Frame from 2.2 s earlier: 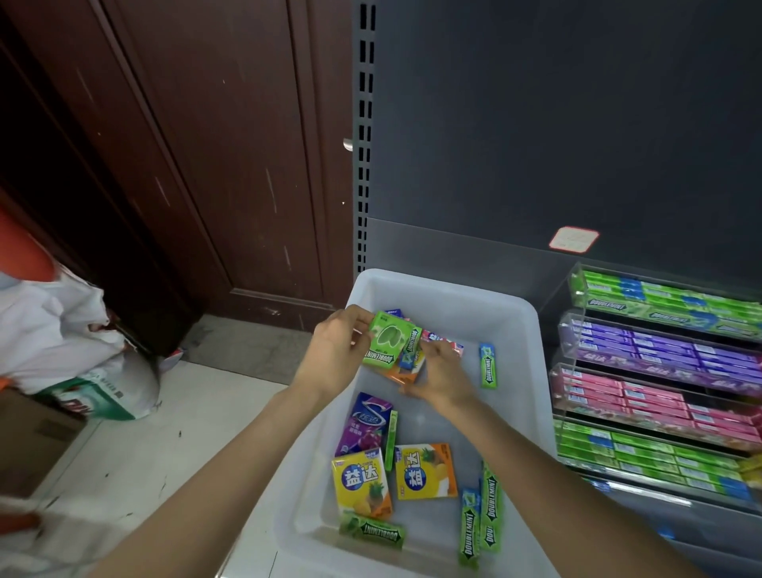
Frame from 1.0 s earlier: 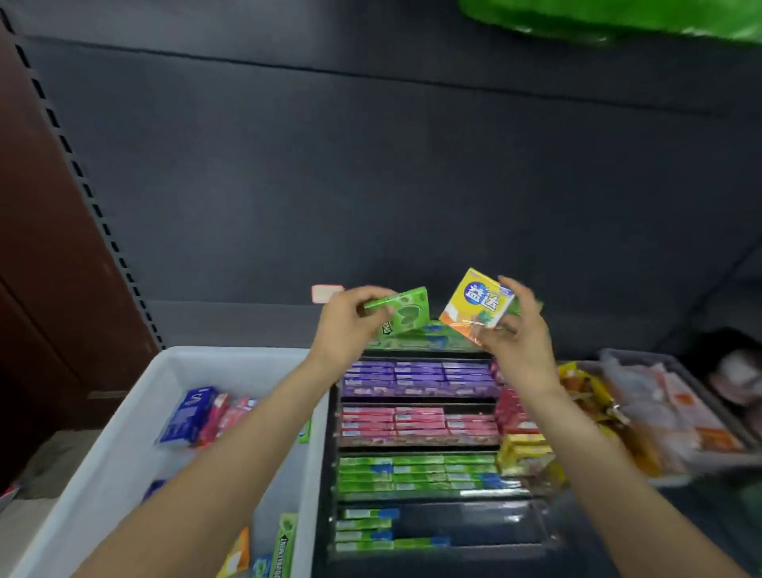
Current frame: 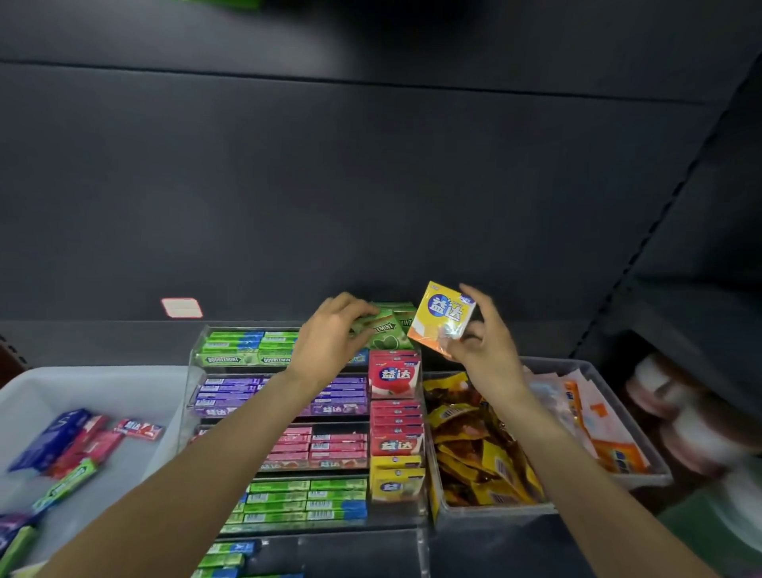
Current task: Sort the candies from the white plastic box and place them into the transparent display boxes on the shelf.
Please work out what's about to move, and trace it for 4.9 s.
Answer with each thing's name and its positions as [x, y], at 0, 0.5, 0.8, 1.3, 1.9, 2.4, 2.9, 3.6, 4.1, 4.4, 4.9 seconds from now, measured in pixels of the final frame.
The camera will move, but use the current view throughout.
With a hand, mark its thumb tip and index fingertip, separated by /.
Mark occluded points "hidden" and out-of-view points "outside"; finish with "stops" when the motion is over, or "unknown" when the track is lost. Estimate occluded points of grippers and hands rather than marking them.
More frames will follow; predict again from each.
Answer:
yellow Extra gum box: [442, 318] [434, 321] [439, 332] [401, 419] [397, 484] [395, 493] stops
left hand: [373, 330]/[373, 309] [367, 346]/[395, 318] [380, 329]/[400, 295] [378, 421]/[385, 379] [374, 488]/[376, 478] [371, 477]/[372, 459] [225, 510]/[229, 489] outside outside outside outside
right hand: [439, 339]/[458, 287] [439, 332]/[447, 290] [447, 343]/[451, 308] [410, 427]/[407, 397] [418, 491]/[413, 469] [414, 487]/[412, 454] [244, 518]/[245, 483] outside/[31, 538] outside outside outside

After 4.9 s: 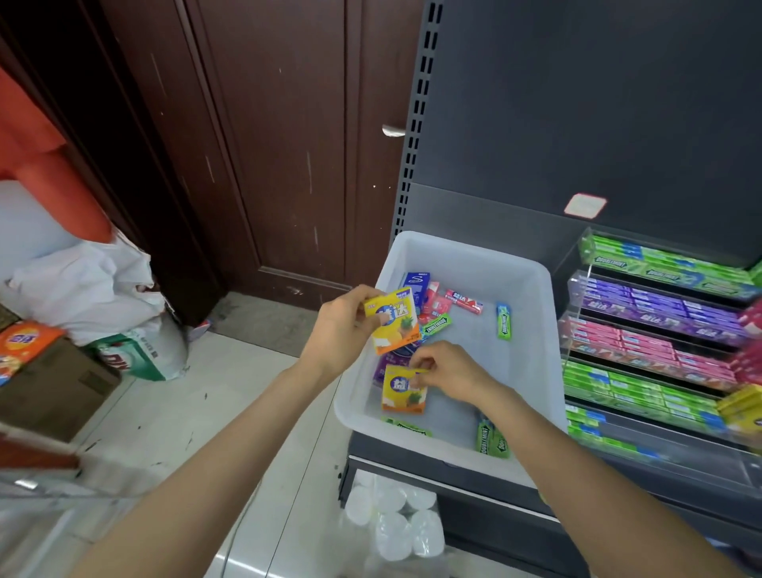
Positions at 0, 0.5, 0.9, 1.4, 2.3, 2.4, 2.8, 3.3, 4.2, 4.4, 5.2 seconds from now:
yellow Extra gum box: [394, 319] [646, 280] outside outside outside outside outside outside outside stops
yellow Extra gum box: [404, 389] [652, 319] outside outside outside outside stops
left hand: [384, 311]/[384, 299] [635, 267]/[648, 252] outside outside outside outside outside outside [726, 300]/[717, 285] [589, 302]/[578, 294] [426, 328]/[414, 283]
right hand: [411, 384]/[409, 370] [671, 316]/[674, 309] outside outside outside outside outside outside [755, 309]/[737, 293] [652, 319]/[634, 310] [430, 323]/[436, 290]

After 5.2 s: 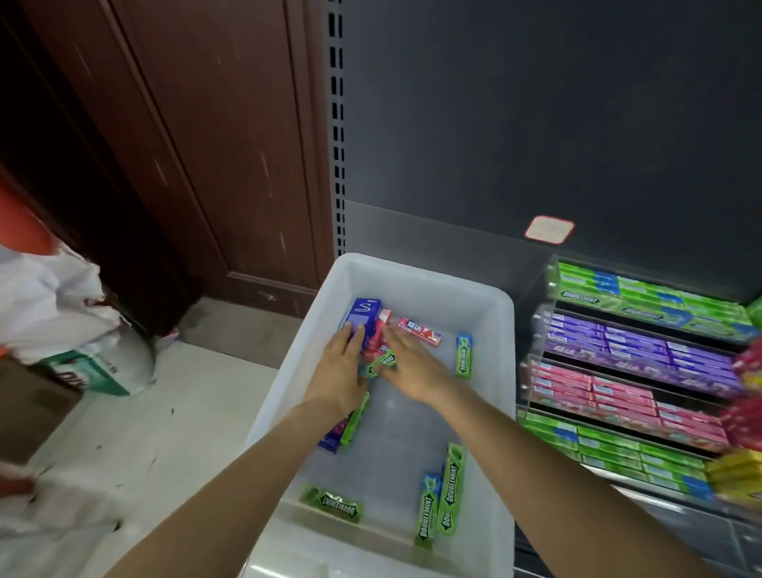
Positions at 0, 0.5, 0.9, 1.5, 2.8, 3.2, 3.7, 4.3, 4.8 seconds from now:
pink Extra gum box: [380, 329] [380, 329] [380, 329] [395, 339] [572, 325] outside outside outside outside
pink Extra gum box: [402, 345] [399, 346] [406, 347] [419, 358] [644, 335] outside outside outside outside
left hand: [367, 370]/[355, 317] [371, 366]/[367, 319] [369, 370]/[373, 322] [389, 362]/[396, 318] [562, 290]/[560, 317] outside outside/[755, 316] outside outside
right hand: [374, 364]/[384, 321] [389, 354]/[395, 326] [389, 366]/[388, 337] [420, 384]/[418, 336] [654, 327]/[697, 309] outside outside outside outside

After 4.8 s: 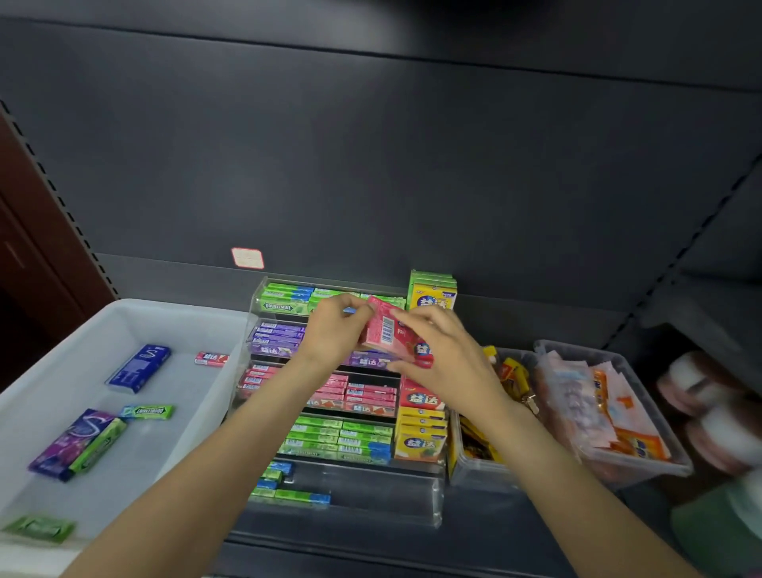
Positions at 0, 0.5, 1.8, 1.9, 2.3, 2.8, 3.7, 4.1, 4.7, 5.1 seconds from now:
pink Extra gum box: [391, 330] [405, 397] [415, 452] [405, 452] [419, 452] stops
green and blue Doublemint gum stick pack: [146, 411] [146, 411] [146, 411] [146, 411] [146, 411] [146, 411] [152, 371] [140, 378] [156, 391] [269, 436]
green Doublemint gum stick pack: [98, 445] [98, 445] [98, 445] [98, 445] [98, 445] [98, 445] [112, 424] [125, 435] [131, 397] [226, 421]
left hand: [367, 305]/[373, 312] [381, 379]/[379, 372] [400, 430]/[402, 409] [378, 425]/[383, 401] [159, 415]/[164, 399] [96, 441]/[101, 396] [109, 429]/[120, 396] [115, 421]/[120, 419] [126, 406]/[123, 399] [234, 445]/[231, 416]
right hand: [390, 357]/[393, 304] [416, 404]/[412, 384] [418, 441]/[421, 409] [397, 431]/[395, 402] [220, 420]/[214, 403] [125, 432]/[146, 387] [143, 387]/[153, 386] [132, 399]/[140, 395] [156, 414]/[165, 401] [280, 453]/[269, 437]

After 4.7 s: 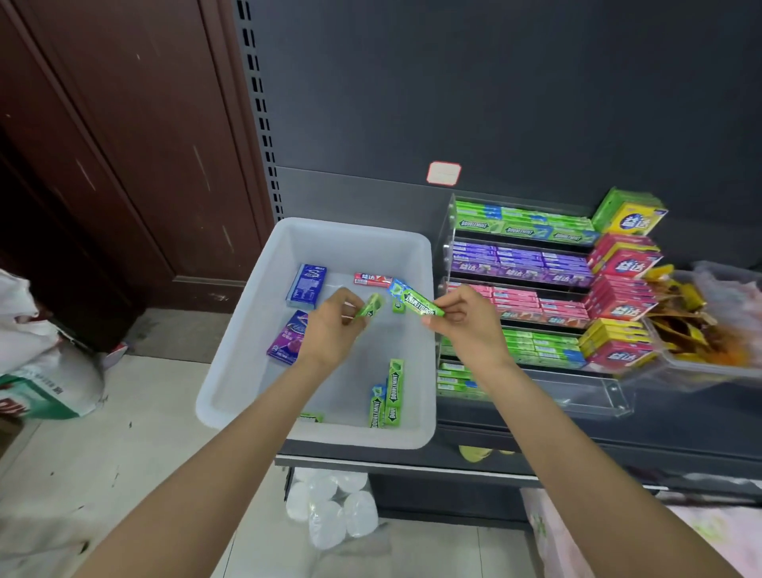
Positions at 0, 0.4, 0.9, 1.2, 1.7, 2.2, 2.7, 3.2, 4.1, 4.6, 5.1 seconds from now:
green and blue Doublemint gum stick pack: [416, 299] [537, 337] [540, 372] [525, 379] [507, 389] [512, 391] [512, 391] hidden hidden hidden hidden
green Doublemint gum stick pack: [370, 306] [501, 325] [499, 348] [494, 356] [497, 370] [536, 373] [510, 382] [505, 380] hidden hidden hidden
small pink gum stick pack: [373, 280] [373, 280] [373, 280] [373, 280] [373, 280] [373, 280] [373, 280] [373, 280] [373, 280] [356, 303] [414, 254]
left hand: [366, 315]/[362, 308] [512, 344]/[500, 320] [515, 357]/[493, 340] [508, 363]/[484, 345] [507, 385]/[495, 360] [493, 407]/[484, 366] [484, 406]/[483, 361] [491, 391]/[486, 358] [333, 308]/[319, 265] [341, 320]/[316, 265] [389, 304]/[389, 268]
right hand: [422, 319]/[433, 307] [549, 351]/[542, 337] [561, 382]/[549, 366] [550, 380]/[530, 366] [521, 385]/[506, 374] [549, 376]/[552, 370] [535, 384]/[523, 376] [521, 381]/[512, 364] [355, 299]/[364, 270] [367, 299]/[364, 289] [405, 252]/[413, 250]

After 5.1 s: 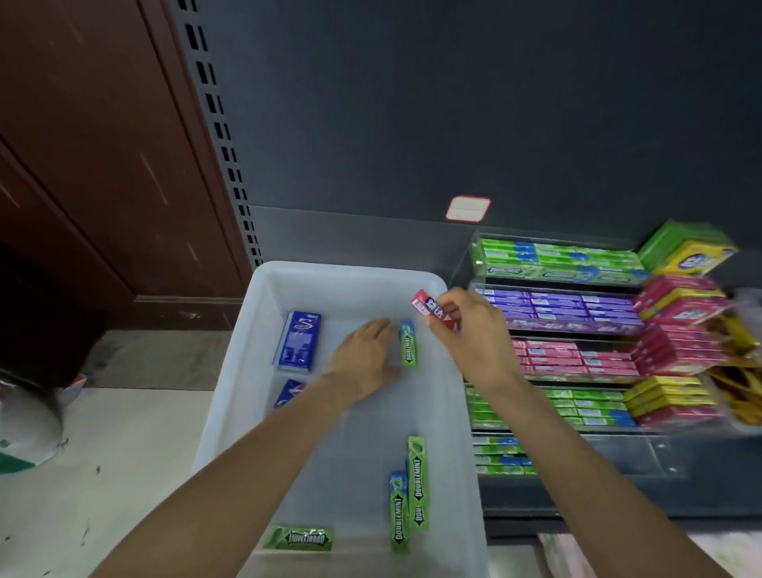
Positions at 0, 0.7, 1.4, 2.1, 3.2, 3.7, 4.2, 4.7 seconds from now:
small pink gum stick pack: [433, 310] [468, 320] [568, 341] [666, 445] [647, 428] [624, 354] [604, 346] [602, 339]
green and blue Doublemint gum stick pack: [408, 343] [404, 374] [518, 344] [568, 450] [602, 474] hidden hidden hidden
left hand: [400, 363]/[396, 315] [409, 390]/[396, 349] [508, 347]/[504, 332] [556, 455]/[555, 436] [611, 453]/[600, 418] [637, 362]/[630, 352] [607, 345]/[602, 336] [592, 350]/[598, 345]
right hand: [424, 313]/[434, 308] [458, 326]/[467, 315] [588, 358]/[577, 340] [701, 466]/[686, 444] [675, 449]/[665, 432] [696, 375]/[694, 333] [677, 375]/[678, 327] [674, 379]/[676, 328]

